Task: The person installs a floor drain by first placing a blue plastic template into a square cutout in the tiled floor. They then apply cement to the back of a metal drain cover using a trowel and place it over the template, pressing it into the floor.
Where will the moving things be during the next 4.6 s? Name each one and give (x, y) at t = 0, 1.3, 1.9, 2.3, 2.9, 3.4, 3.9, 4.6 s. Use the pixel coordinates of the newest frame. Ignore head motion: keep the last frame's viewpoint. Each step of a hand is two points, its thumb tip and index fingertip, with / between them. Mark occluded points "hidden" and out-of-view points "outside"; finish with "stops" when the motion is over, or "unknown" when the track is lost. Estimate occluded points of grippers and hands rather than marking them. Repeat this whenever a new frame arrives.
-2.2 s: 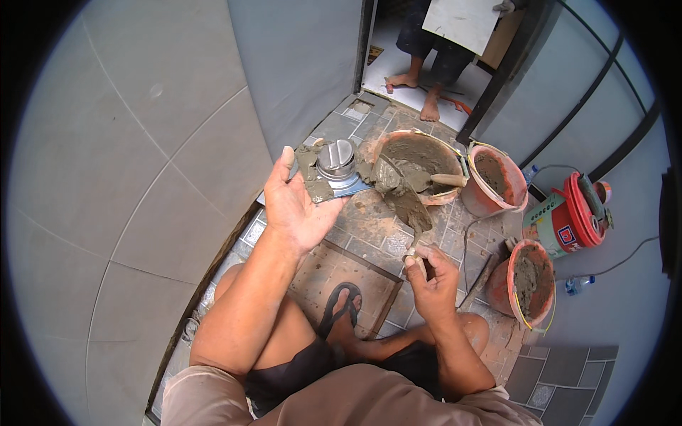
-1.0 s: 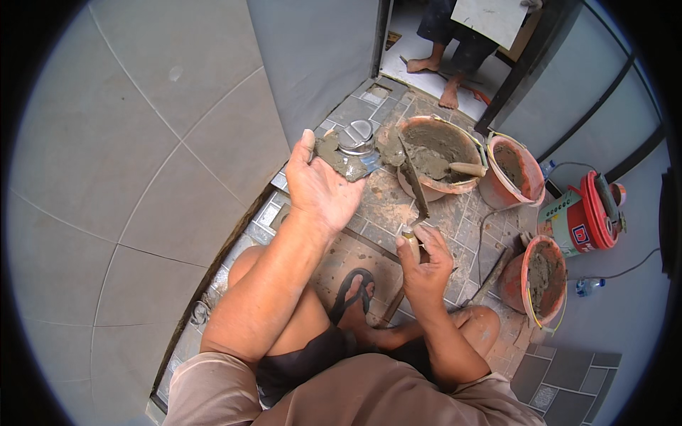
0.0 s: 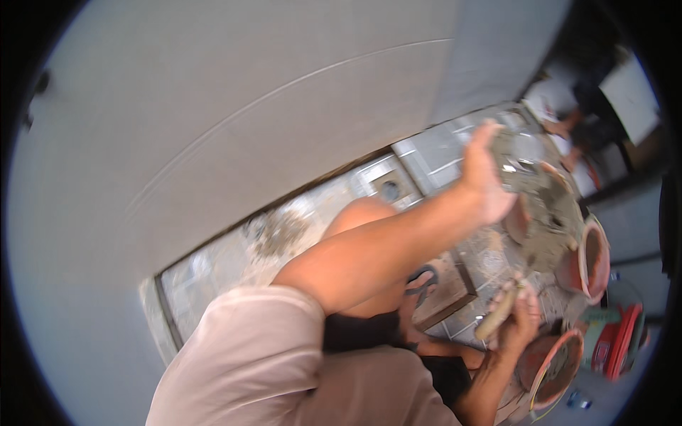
square metal floor drain with blue film: (516, 167) (503, 165) (506, 193) (508, 219) (520, 235) (530, 223) (523, 184) (500, 172)
wooden-handled trowel: (527, 266) (527, 267) (538, 241) (547, 244) (558, 232) (547, 239) (532, 247) (563, 250)
left hand: (493, 119)/(523, 127) (484, 126)/(507, 153) (488, 135)/(516, 164) (494, 168)/(514, 196) (523, 194)/(527, 197) (523, 179)/(530, 187) (505, 145)/(533, 164) (470, 128)/(507, 149)
right hand: (523, 291)/(518, 274) (521, 289)/(519, 280) (526, 264)/(535, 254) (543, 273)/(552, 263) (559, 271)/(565, 259) (560, 270)/(565, 261) (508, 281)/(523, 275) (540, 283)/(549, 277)

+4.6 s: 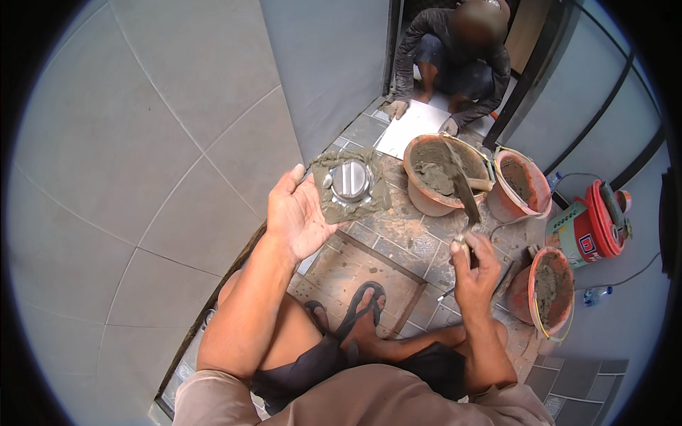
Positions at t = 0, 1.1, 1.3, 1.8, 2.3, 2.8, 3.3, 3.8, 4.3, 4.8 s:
square metal floor drain with blue film: (351, 184) (339, 186) (338, 186) (301, 176) (260, 138) (268, 170) (300, 228) (299, 242) (305, 234) (309, 236)
wooden-handled trowel: (468, 202) (420, 221) (410, 228) (466, 202) (458, 185) stops
left hand: (304, 166)/(348, 160) (290, 173)/(338, 164) (292, 175)/(336, 164) (252, 174)/(291, 156) (203, 155)/(242, 115) (222, 179)/(253, 153) (285, 237)/(285, 226) (288, 240)/(287, 235) (293, 230)/(292, 229) (295, 229)/(293, 229)
right hand: (453, 248)/(460, 237) (413, 260)/(422, 250) (406, 262)/(417, 252) (452, 225)/(454, 223) (345, 188)/(353, 171) (298, 198)/(300, 190) (318, 239)/(317, 232) (315, 253)/(313, 250) (315, 242)/(315, 242) (319, 239)/(320, 239)

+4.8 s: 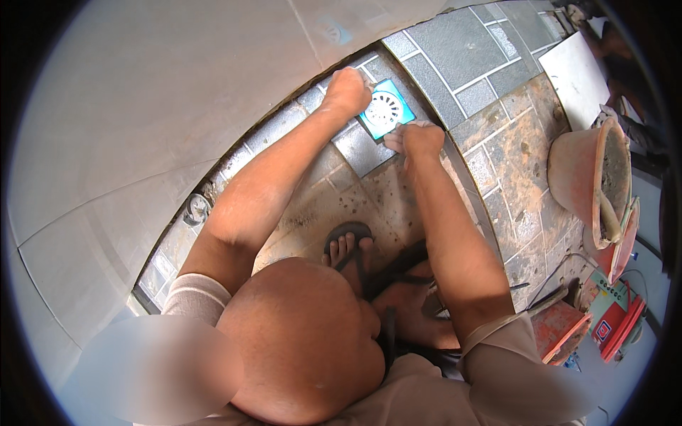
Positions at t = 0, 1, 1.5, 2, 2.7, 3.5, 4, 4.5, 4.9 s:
left hand: (366, 89)/(360, 88) (373, 127)/(372, 100) (369, 127)/(364, 92) (374, 131)/(369, 96) (354, 119)/(353, 109) (363, 120)/(367, 102) (362, 104)/(369, 95) (362, 97)/(363, 85) (367, 124)/(362, 98)
right hand: (402, 123)/(401, 123) (410, 125)/(419, 111) (407, 123)/(413, 111) (403, 124)/(410, 105) (397, 114)/(402, 107) (400, 117)/(404, 106) (411, 134)/(412, 126) (404, 137)/(407, 128) (397, 127)/(404, 109)

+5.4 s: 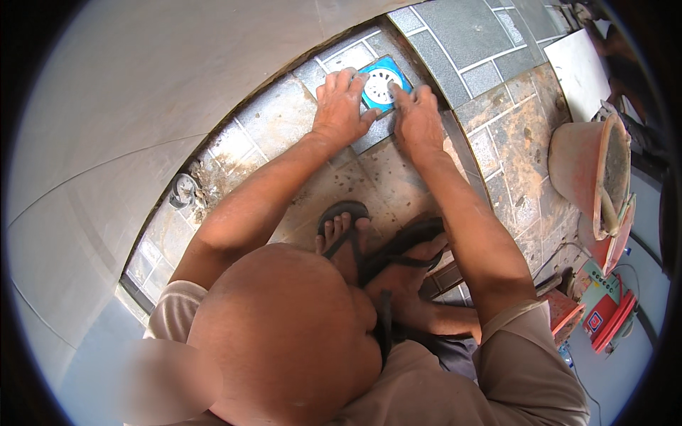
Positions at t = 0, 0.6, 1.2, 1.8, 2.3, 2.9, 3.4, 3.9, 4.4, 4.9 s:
round slotted drain cover: (383, 86) (380, 86) (376, 88) (375, 90) (375, 90) (377, 95) (374, 95) (376, 92) (391, 114) (423, 176)
left hand: (374, 108)/(365, 75) (327, 92)/(320, 91) (374, 113)/(361, 74) (378, 113)/(363, 75) (377, 113)/(361, 75) (376, 115)/(357, 76) (379, 113)/(359, 74) (376, 114)/(358, 76) (363, 131)/(381, 111) (372, 96)/(381, 80)
right hand: (402, 105)/(399, 90) (406, 200)/(409, 204) (383, 81)/(385, 81) (383, 83)/(385, 76) (382, 84)/(378, 77) (389, 90)/(369, 82) (383, 89)/(372, 82) (383, 86)/(371, 78) (396, 122)/(399, 105) (428, 171)/(433, 168)

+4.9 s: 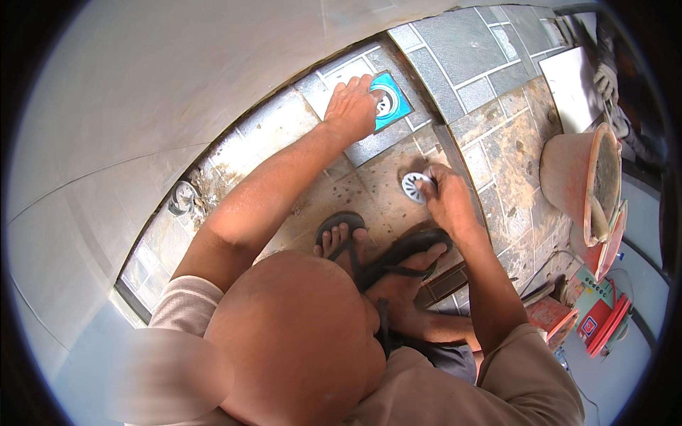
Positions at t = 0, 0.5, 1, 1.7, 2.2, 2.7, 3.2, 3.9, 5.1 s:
round slotted drain cover: (418, 187) (423, 174) (524, 181) stops
small perforated drain insert: (383, 103) hidden hidden (533, 185) stops
left hand: (370, 110)/(380, 94) (402, 162)/(406, 158) (352, 104)/(356, 92) (357, 110)/(362, 93) (357, 110)/(361, 93) (356, 110)/(361, 94) (353, 110)/(358, 93) (351, 112)/(356, 94) (355, 103)/(356, 91)
right hand: (423, 184)/(428, 181) (436, 169)/(433, 167) (517, 168)/(532, 160) (397, 121)/(387, 112) (390, 124)/(393, 118) (388, 121)/(388, 119) (383, 121)/(378, 122) (379, 130)/(379, 128) (404, 125)/(411, 111)

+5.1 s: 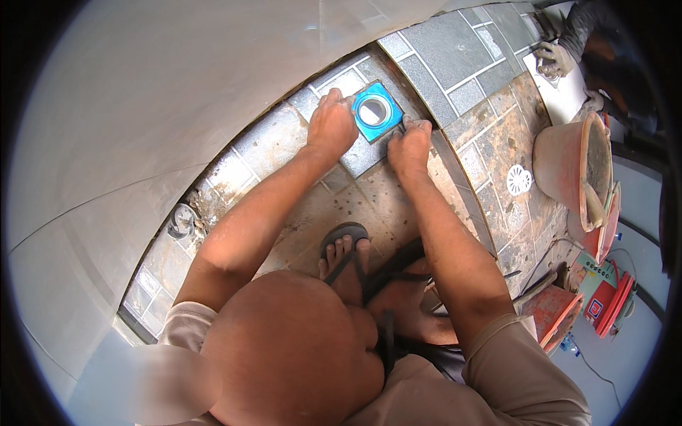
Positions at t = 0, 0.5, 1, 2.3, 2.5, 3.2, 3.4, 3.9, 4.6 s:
square metal floor drain with blue film: (374, 111) (373, 110) (373, 111) (377, 114) (381, 99) (386, 120) (378, 111) stops
left hand: (349, 114)/(350, 102) (346, 115)/(347, 102) (351, 119)/(347, 101) (362, 96)/(366, 85) (354, 100)/(353, 90) (354, 133)/(352, 131) (355, 126)/(354, 130) (355, 131)/(354, 133) (358, 127)/(349, 100)
right hand: (398, 133)/(404, 118) (403, 130)/(404, 116) (397, 129)/(407, 117) (401, 113)/(403, 110) (412, 120)/(415, 113) (397, 127)/(398, 122) (398, 113)/(404, 104) (395, 113)/(395, 104) (388, 128)/(401, 105)

